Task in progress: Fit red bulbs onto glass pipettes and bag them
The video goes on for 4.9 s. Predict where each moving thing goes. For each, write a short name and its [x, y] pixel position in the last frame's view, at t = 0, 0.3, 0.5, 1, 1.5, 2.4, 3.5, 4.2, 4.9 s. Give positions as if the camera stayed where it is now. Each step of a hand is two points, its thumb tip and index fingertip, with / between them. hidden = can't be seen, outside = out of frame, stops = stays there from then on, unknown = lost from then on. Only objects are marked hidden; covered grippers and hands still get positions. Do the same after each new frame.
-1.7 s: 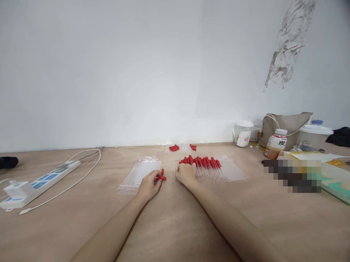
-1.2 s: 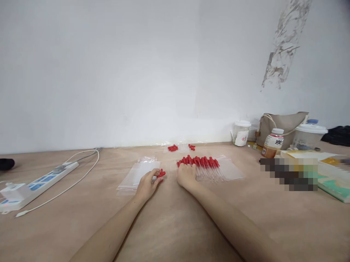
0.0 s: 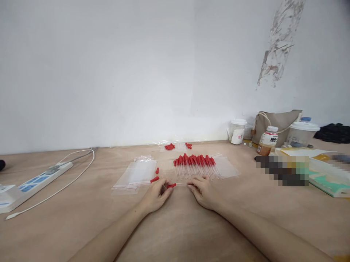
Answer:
red rubber bulb: [171, 186] [170, 184] [170, 183] [172, 189] [172, 192] [173, 163] stops
red rubber bulb: [155, 179] [155, 179] [155, 179] [155, 179] [155, 179] [155, 178] [160, 178] [169, 184] [172, 192]
glass pipette: [183, 184] [182, 184] [181, 185] [182, 189] [181, 190] [174, 173] stops
glass pipette: hidden hidden hidden hidden hidden hidden [183, 181] [179, 184] [181, 190]
left hand: [172, 188]/[172, 187] [174, 186]/[176, 184] [173, 184]/[175, 185] [176, 190]/[177, 193] [177, 192]/[177, 195] [157, 178]/[156, 179] [162, 181]/[164, 176] [172, 186]/[173, 186] [176, 193]/[175, 195]
right hand: [191, 185]/[186, 187] [189, 187]/[185, 189] [186, 190]/[184, 193] [189, 189]/[187, 193] [186, 189]/[188, 196] [173, 168]/[175, 173] [192, 179]/[189, 181] [191, 186]/[182, 184] [191, 187]/[187, 190]

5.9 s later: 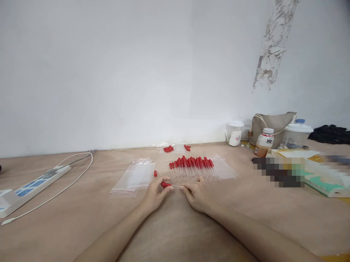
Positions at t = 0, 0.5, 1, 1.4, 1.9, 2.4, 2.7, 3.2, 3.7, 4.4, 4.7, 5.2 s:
red rubber bulb: [166, 185] [161, 167] [169, 166] stops
red rubber bulb: [155, 173] [157, 173] [159, 173] [161, 173] [170, 191] [168, 190] [170, 189] [170, 189] [172, 194] [167, 188] [160, 176] [165, 160]
glass pipette: [177, 187] [167, 180] [171, 175] stops
glass pipette: hidden hidden hidden hidden [179, 193] [180, 189] [180, 189] [179, 190] [180, 193] [177, 190] [171, 187] [169, 172]
left hand: [172, 187]/[171, 183] [166, 168]/[163, 166] [162, 165]/[161, 164] [163, 173]/[162, 173] [176, 193]/[174, 184] [172, 191]/[174, 193] [173, 191]/[175, 192] [173, 191]/[176, 192] [175, 195]/[176, 200] [173, 191]/[172, 188] [166, 177]/[161, 176] [169, 158]/[168, 158]
right hand: [184, 188]/[183, 194] [187, 188]/[183, 189] [190, 188]/[187, 191] [190, 188]/[186, 191] [178, 199]/[183, 194] [186, 191]/[188, 190] [185, 187]/[188, 190] [184, 189]/[184, 192] [184, 191]/[185, 194] [181, 190]/[182, 195] [178, 195]/[178, 199] [191, 187]/[190, 190]

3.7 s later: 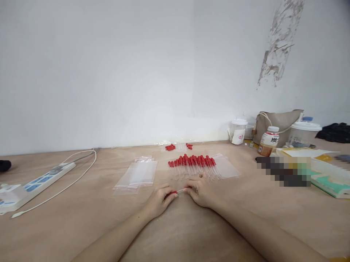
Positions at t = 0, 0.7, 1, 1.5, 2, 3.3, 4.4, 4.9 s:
red rubber bulb: [173, 192] [168, 186] [162, 174] [167, 159] [169, 164] stops
glass pipette: [182, 191] [178, 188] [172, 185] [171, 170] [171, 174] stops
clear zip bag: hidden hidden hidden hidden [141, 174] [167, 196] stops
left hand: [177, 193]/[178, 198] [174, 189]/[174, 186] [168, 175]/[163, 174] [171, 156]/[170, 156] [168, 168]/[166, 167] [165, 192]/[171, 185] unknown
right hand: [185, 189]/[186, 192] [183, 188]/[183, 193] [180, 193]/[179, 196] [193, 185]/[191, 188] [191, 187]/[191, 189] [191, 200]/[183, 188] [191, 203]/[183, 197] [191, 203]/[183, 198]

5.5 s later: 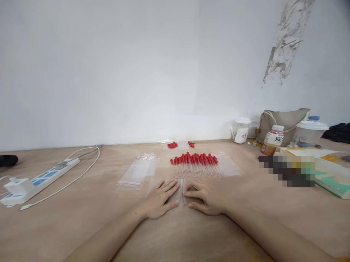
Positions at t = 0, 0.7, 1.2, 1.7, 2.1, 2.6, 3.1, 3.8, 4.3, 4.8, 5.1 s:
clear zip bag: [171, 193] [174, 194] [176, 193] [176, 194] [178, 195] [182, 193] [183, 193] [184, 192] [189, 192] stops
glass dropper with red bulb: hidden hidden hidden hidden hidden [196, 160] [197, 156] [199, 181] [190, 190] stops
right hand: [192, 208]/[183, 196] [190, 218]/[178, 196] [194, 216]/[183, 199] [191, 226]/[176, 197] [200, 221]/[189, 206] [193, 162]/[194, 157] [198, 161]/[200, 149] [204, 175]/[206, 173] [199, 190]/[196, 188] [202, 188]/[198, 187] [205, 166]/[204, 163]

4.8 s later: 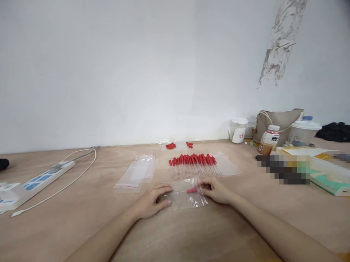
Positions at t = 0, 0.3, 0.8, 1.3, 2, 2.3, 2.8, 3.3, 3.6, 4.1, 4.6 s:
glass dropper with red bulb: hidden hidden [199, 161] [216, 172] [196, 187] [187, 188] [186, 190] [184, 187] stops
glass dropper with red bulb: hidden hidden hidden hidden hidden hidden [205, 161] [208, 161] [213, 173] [197, 186] [186, 190]
right hand: [200, 188]/[196, 188] [204, 166]/[202, 164] [200, 161]/[198, 155] [211, 170]/[218, 162] [202, 186]/[200, 183] [201, 186]/[195, 177] [204, 162]/[204, 159] [207, 163]/[211, 151] [210, 170]/[216, 162] [200, 186]/[199, 185] [205, 168]/[204, 168]

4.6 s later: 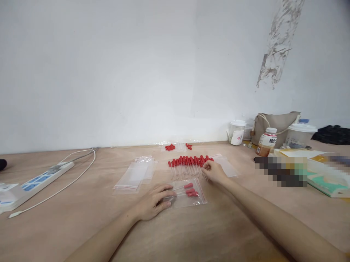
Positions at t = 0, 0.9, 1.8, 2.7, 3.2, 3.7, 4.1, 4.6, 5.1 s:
glass dropper with red bulb: [209, 164] hidden [192, 189] [186, 191] [187, 192] [186, 192] [186, 192] [186, 191] hidden
glass dropper with red bulb: hidden hidden hidden [201, 164] [209, 174] [209, 180] [214, 180] [221, 176] [221, 176]

